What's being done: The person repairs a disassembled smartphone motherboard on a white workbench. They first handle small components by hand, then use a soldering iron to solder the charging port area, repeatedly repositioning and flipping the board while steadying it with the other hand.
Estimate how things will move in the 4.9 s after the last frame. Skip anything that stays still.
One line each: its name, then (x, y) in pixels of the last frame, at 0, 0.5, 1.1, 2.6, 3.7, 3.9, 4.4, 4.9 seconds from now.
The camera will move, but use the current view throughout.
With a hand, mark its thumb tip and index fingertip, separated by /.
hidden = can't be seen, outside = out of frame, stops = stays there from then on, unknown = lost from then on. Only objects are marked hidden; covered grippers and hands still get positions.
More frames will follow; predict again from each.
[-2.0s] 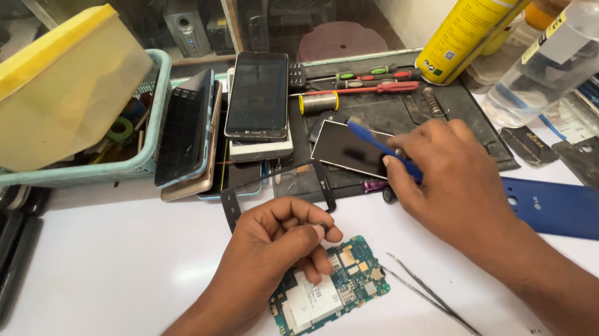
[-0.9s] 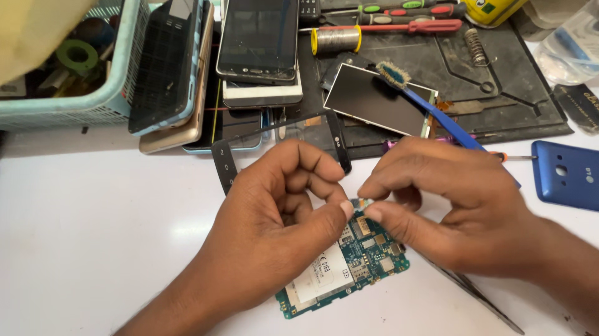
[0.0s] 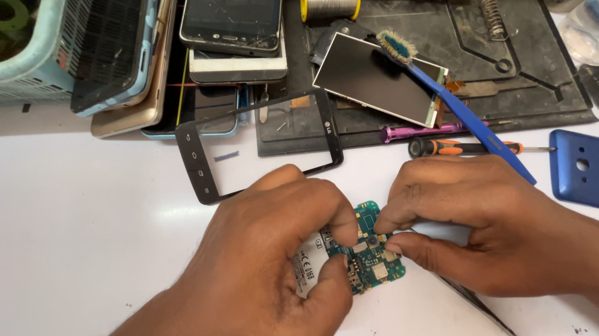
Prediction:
green smartphone motherboard: (335, 257) (338, 256) (340, 257) (323, 247) (318, 256) stops
tiny camera module with flex connector: (376, 240) (377, 240) (375, 241) (348, 238) hidden hidden hidden hidden
left hand: (335, 270)/(337, 244) (337, 276)/(343, 253) (351, 288)/(349, 259) (322, 284)/(339, 210) (335, 263)/(337, 250) stops
right hand: (398, 253)/(385, 236) (401, 253)/(380, 234) (410, 242)/(389, 236) (411, 263)/(369, 200) (403, 259)/(368, 204) (404, 259)/(368, 207) stops

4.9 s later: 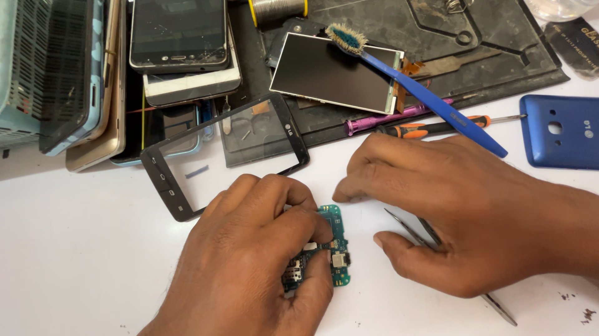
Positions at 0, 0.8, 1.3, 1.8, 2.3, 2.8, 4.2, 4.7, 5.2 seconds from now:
green smartphone motherboard: (303, 256) (308, 255) (305, 256) (307, 258) (310, 256) (321, 229) (354, 206) stops
tiny camera module with flex connector: hidden hidden hidden hidden (329, 248) (331, 225) (359, 211) (358, 214) (359, 217)
left hand: (317, 261)/(318, 248) (319, 264)/(320, 256) (316, 261)/(318, 255) (318, 262)/(320, 259) (326, 302)/(322, 203) (331, 260)/(314, 188) (322, 227)/(320, 171) (326, 226)/(320, 172) (324, 230)/(319, 177)
right hand: (389, 246)/(347, 201) (382, 256)/(353, 254) (381, 263)/(354, 252) (371, 230)/(358, 220) (366, 203)/(359, 194) (385, 208)/(373, 196) (387, 215)/(381, 206) (384, 220)/(380, 211) (382, 221)/(383, 213)

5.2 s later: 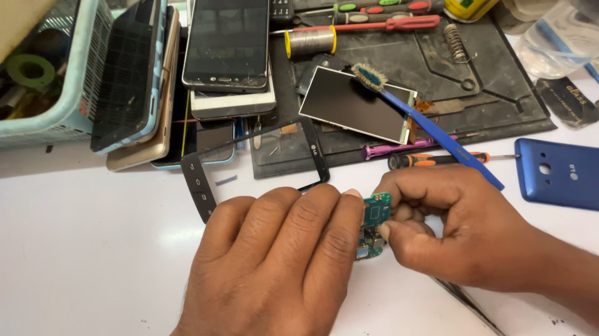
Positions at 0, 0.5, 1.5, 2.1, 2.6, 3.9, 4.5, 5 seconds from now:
green smartphone motherboard: (368, 227) (346, 233) (333, 231) (339, 223) (335, 216) (546, 300) outside outside
tiny camera module with flex connector: (371, 233) (371, 229) (373, 223) (388, 207) (377, 197) outside outside outside
left hand: (345, 240)/(346, 193) (338, 265)/(344, 188) (352, 268)/(329, 161) (346, 271)/(316, 156) (331, 262)/(305, 153) (530, 333)/(502, 232) outside outside
right hand: (387, 240)/(389, 233) (383, 228)/(381, 216) (399, 181)/(398, 196) (399, 180)/(399, 198) (401, 159)/(397, 164) outside outside outside

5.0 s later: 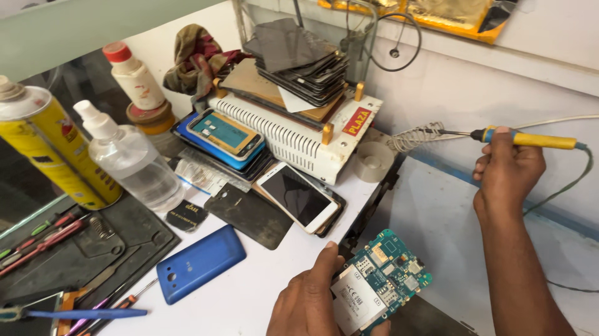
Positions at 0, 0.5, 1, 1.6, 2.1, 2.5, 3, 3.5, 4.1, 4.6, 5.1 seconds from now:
green smartphone motherboard: (374, 285) (348, 291) outside outside outside outside outside outside outside stops
tiny camera module with flex connector: (402, 260) (375, 264) (218, 331) outside outside outside outside outside outside stops
yellow and blue soldering iron: (494, 136) (528, 152) (332, 261) outside outside outside outside outside outside outside outside
curved metal tweezers: outside outside outside outside outside outside (151, 306) stops
left hand: (375, 310)/(325, 247) (354, 320)/(294, 258) outside outside outside outside outside outside outside outside outside
right hand: (501, 126)/(496, 134) (555, 166)/(538, 172) (384, 232)/(360, 239) (230, 323)/(227, 302) outside/(178, 331) outside (212, 326)/(214, 315) (226, 327)/(226, 311) (232, 311)/(230, 303) (250, 288)/(249, 314) (249, 289)/(238, 301)

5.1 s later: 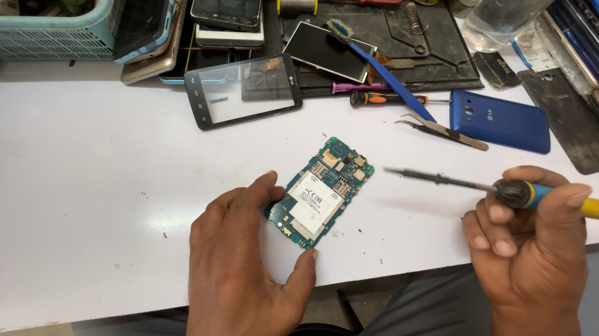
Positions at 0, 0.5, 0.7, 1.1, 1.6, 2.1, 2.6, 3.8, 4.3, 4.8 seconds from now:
green smartphone motherboard: (320, 193) (311, 182) (310, 182) (309, 182) (315, 177) (316, 177) (306, 179) (334, 204) stops
tiny camera module with flex connector: (348, 160) (333, 146) (332, 146) (332, 146) (334, 141) (326, 138) (296, 138) hidden hidden hidden
yellow and blue soldering iron: (513, 193) (523, 251) (491, 286) (526, 288) (467, 198) (467, 231) (479, 225) (520, 257) (511, 267) (508, 263)
left hand: (303, 259)/(266, 181) (299, 249)/(259, 178) (300, 249)/(260, 180) (298, 251)/(258, 184) (295, 243)/(267, 182) (299, 238)/(278, 198) (309, 237)/(290, 209) (333, 248)/(319, 197) (334, 250)/(328, 194) (333, 250)/(330, 190)
right hand: (580, 198)/(518, 198) (545, 261)/(512, 247) (514, 294)/(479, 284) (532, 291)/(510, 272) (471, 213)/(475, 194) (482, 236)/(477, 207) (497, 237)/(490, 207) (541, 265)/(531, 243) (525, 278)/(529, 247) (522, 273)/(525, 243)

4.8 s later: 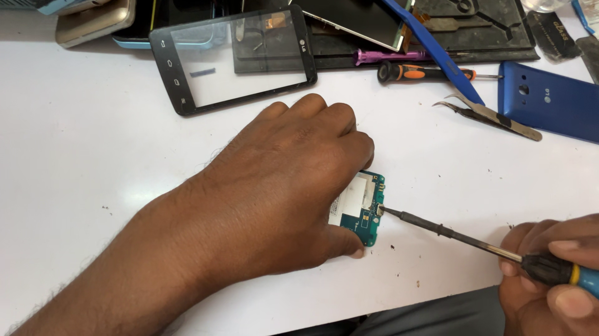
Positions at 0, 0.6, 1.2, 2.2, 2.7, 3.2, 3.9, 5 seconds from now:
right hand: (562, 281)/(563, 245) (552, 279)/(556, 251) (554, 271)/(554, 243) (555, 283)/(561, 244) (553, 285)/(556, 244) (548, 276)/(551, 251) (546, 273)/(547, 250) (549, 276)/(552, 242)

